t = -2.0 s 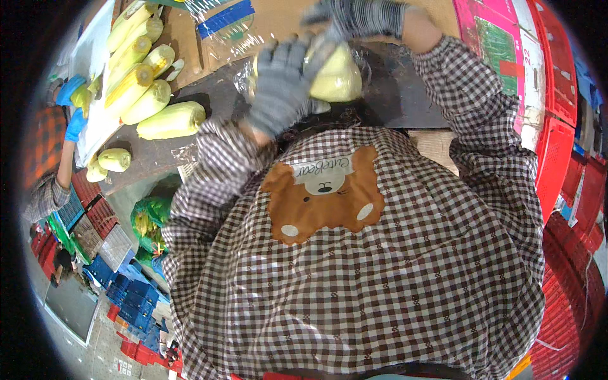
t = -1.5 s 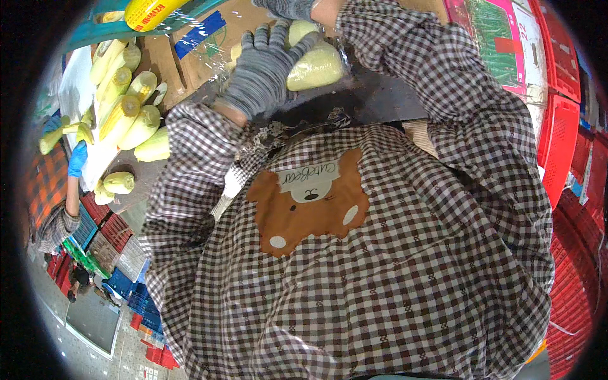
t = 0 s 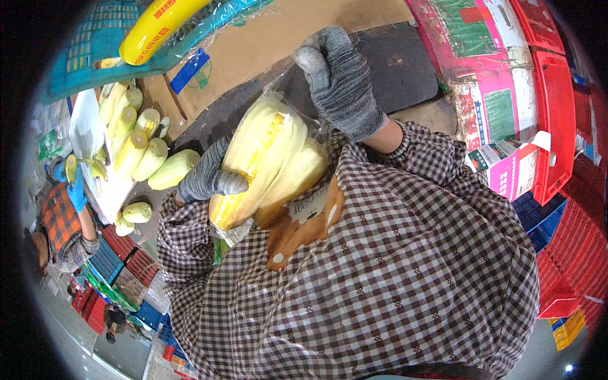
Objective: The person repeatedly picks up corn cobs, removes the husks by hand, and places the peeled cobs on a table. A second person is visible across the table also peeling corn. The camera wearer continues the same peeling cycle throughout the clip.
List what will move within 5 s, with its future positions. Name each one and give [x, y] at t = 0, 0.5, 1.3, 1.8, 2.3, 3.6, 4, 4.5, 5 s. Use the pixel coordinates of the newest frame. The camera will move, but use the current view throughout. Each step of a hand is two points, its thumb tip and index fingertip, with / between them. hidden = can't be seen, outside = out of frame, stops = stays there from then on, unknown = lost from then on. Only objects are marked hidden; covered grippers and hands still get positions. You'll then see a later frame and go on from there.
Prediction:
plastic-wrapped pair of corn cobs: [271, 161] [270, 172] [280, 163] [287, 142] [288, 137] [328, 124] [455, 77] [533, 184] [530, 170]
left hand: [242, 187]/[270, 133] [233, 192]/[294, 146] [221, 158]/[227, 131] [209, 147]/[203, 136] [204, 125]/[206, 119] [282, 156]/[277, 126] [331, 63]/[328, 38] [255, 44]/[274, 40] [259, 73]/[275, 67]
right hand: [299, 50]/[309, 47] [236, 107]/[229, 104] [297, 153]/[264, 120] [332, 138]/[301, 100] [336, 141]/[298, 98] [356, 153]/[322, 112] [461, 107]/[470, 83] [534, 192]/[543, 182] [532, 177]/[537, 197]

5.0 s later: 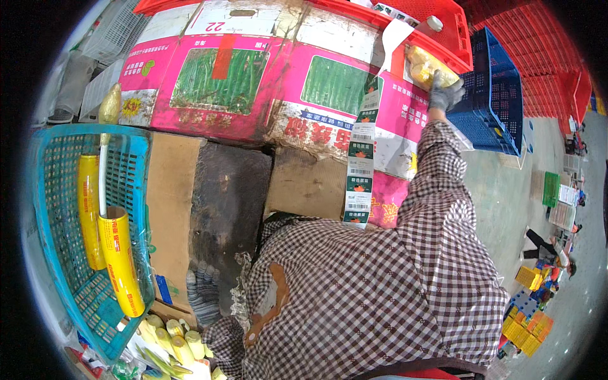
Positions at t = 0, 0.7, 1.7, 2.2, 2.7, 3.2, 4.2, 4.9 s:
plastic-wrapped pair of corn cobs: [427, 68] hidden hidden hidden hidden hidden [399, 109] [399, 109]
corn cob in pale green husk: [181, 352] [181, 352] [181, 352] [183, 346] outside [200, 301] [163, 172] [158, 186]
strip of barcode labels: [361, 147] [374, 113] hidden hidden hidden hidden hidden hidden
left hand: [187, 275]/[192, 259] [194, 288]/[197, 272] [219, 345]/[212, 355] [188, 336]/[160, 348] outside [185, 333]/[180, 325] [162, 286]/[158, 292] [174, 297]/[180, 293]
right hand: [435, 71]/[459, 76] [368, 37]/[371, 31] [186, 125]/[190, 118] [185, 237]/[181, 227] [198, 268]/[194, 258] [202, 297]/[211, 283] [188, 173]/[165, 145] [161, 240]/[166, 234]

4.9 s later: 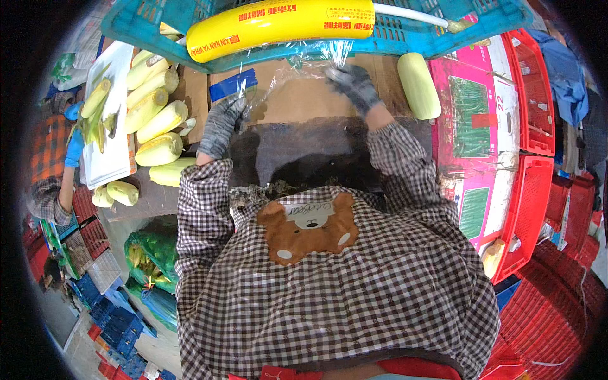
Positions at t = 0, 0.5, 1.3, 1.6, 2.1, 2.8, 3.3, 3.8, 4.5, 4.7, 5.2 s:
corn cob in pale green husk: [419, 85] [419, 85] [436, 77] [434, 82] [359, 131] [308, 149] [308, 143] [303, 121] [324, 142] [311, 132] [318, 128]
corn cob with exposed yellow kernels: [173, 172] [173, 172] [173, 172] [173, 172] [173, 172] [173, 172] [173, 172] [173, 172] [173, 172] [183, 174] [194, 193]
clear plastic wrap sheet: [290, 71] [297, 138] [299, 127] [307, 128] [300, 132] [297, 107] [299, 117] [293, 94] [302, 93] [315, 90] [319, 90]
left hand: [244, 99]/[247, 105] [255, 188]/[256, 188] [273, 196]/[276, 193] [263, 204]/[261, 203] [258, 202]/[262, 203] [261, 198]/[264, 191] [257, 194]/[264, 198] [234, 127]/[250, 117] [340, 167]/[334, 134] [331, 174]/[325, 143] [341, 167]/[335, 140]
right hand: [324, 71]/[323, 74] [363, 187]/[364, 181] [440, 107]/[451, 99] [436, 106]/[452, 97] [386, 160]/[355, 133] [331, 164]/[324, 122] [363, 178]/[369, 168] [319, 140]/[322, 105] [301, 142]/[297, 121] [211, 192]/[208, 141] [218, 190]/[222, 192]

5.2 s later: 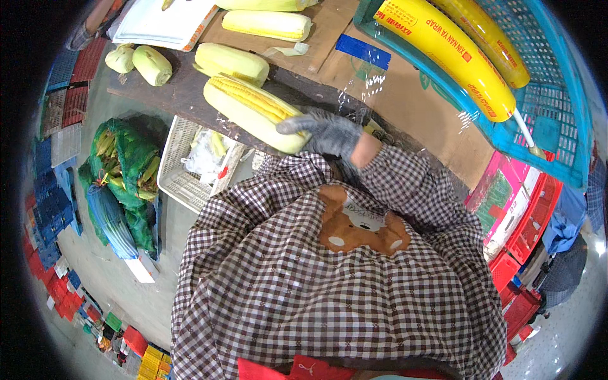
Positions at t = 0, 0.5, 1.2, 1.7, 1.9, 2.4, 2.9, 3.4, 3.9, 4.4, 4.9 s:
corn cob in pale green husk: [372, 131] [373, 139] [374, 150] [369, 150] [362, 146] [360, 143] [359, 142] [356, 141] [356, 145] [352, 140] [350, 137]
corn cob with exposed yellow kernels: [255, 113] [358, 80] [439, 118] [383, 121] stops
clear plastic wrap sheet: [409, 106] [400, 104] [387, 100] [397, 91] [397, 91] [381, 87] [383, 86] [381, 85] [399, 90] [400, 87] [402, 86]
left hand: [378, 177]/[388, 152] [378, 168]/[386, 149] [382, 177]/[390, 149] [379, 176]/[385, 146] [378, 170]/[382, 146] [326, 92]/[320, 72] [324, 72]/[317, 63] [312, 96]/[305, 92] [380, 123]/[387, 113] [370, 117]/[382, 105] [371, 114]/[382, 103]
right hand: [281, 127]/[269, 130] [393, 113]/[349, 100] [442, 144]/[438, 99] [392, 135]/[396, 104] [386, 138]/[394, 114] [391, 132]/[390, 112] [385, 131]/[387, 111] [384, 129]/[386, 110] [377, 127]/[382, 109] [413, 154]/[418, 152] [394, 163]/[399, 158]

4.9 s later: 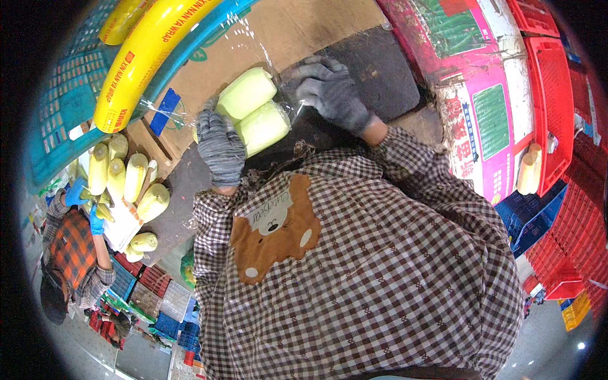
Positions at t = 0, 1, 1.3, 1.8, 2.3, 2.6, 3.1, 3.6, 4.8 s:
corn cob in pale green husk: [255, 132] [258, 134] [258, 126] [243, 150] [243, 106] [231, 113] [249, 148] [248, 115] [269, 183]
corn cob with exposed yellow kernels: [239, 99] [236, 101] [236, 100] [241, 130] [221, 82] [204, 91] [234, 139] [227, 92] [223, 193]
clear plastic wrap sheet: [209, 71] [210, 75] [216, 74] [214, 80] [214, 84] [215, 87] [215, 91] [191, 85] hidden
left hand: [226, 118]/[220, 101] [238, 115]/[228, 103] [264, 128]/[236, 107] [243, 154]/[251, 109] [206, 78]/[208, 67] [180, 96]/[177, 83] [272, 139]/[254, 119] [263, 120]/[241, 69] [212, 206]/[242, 159]
right hand: [302, 101]/[299, 93] [261, 129]/[259, 111] [277, 127]/[265, 108] [275, 135]/[263, 103] [234, 77]/[226, 49] [259, 103]/[208, 85] [258, 125]/[241, 111] [207, 52]/[208, 50] [270, 131]/[269, 112]

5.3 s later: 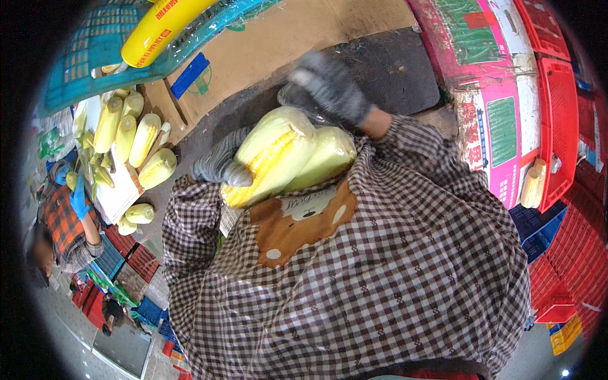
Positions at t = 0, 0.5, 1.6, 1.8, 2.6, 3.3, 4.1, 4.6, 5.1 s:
corn cob in pale green husk: [315, 160] [309, 158] [309, 161] [309, 172] [503, 172] [506, 187] hidden hidden hidden
corn cob with exposed yellow kernels: [269, 155] [263, 153] [292, 125] [290, 133] [521, 164] [517, 182] hidden hidden hidden
left hand: [247, 184]/[284, 135] [266, 185]/[277, 142] [250, 112]/[254, 109] [264, 113]/[264, 108] [269, 89]/[269, 85] [219, 104]/[214, 96] [204, 50]/[208, 47] [228, 140]/[237, 142] [272, 170]/[275, 170]
right hand: [288, 83]/[287, 78] [247, 90]/[245, 106] [320, 143]/[300, 99] [321, 150]/[301, 106] [507, 170]/[519, 164] [480, 87]/[482, 79] outside [346, 82]/[343, 73] [380, 105]/[367, 101]

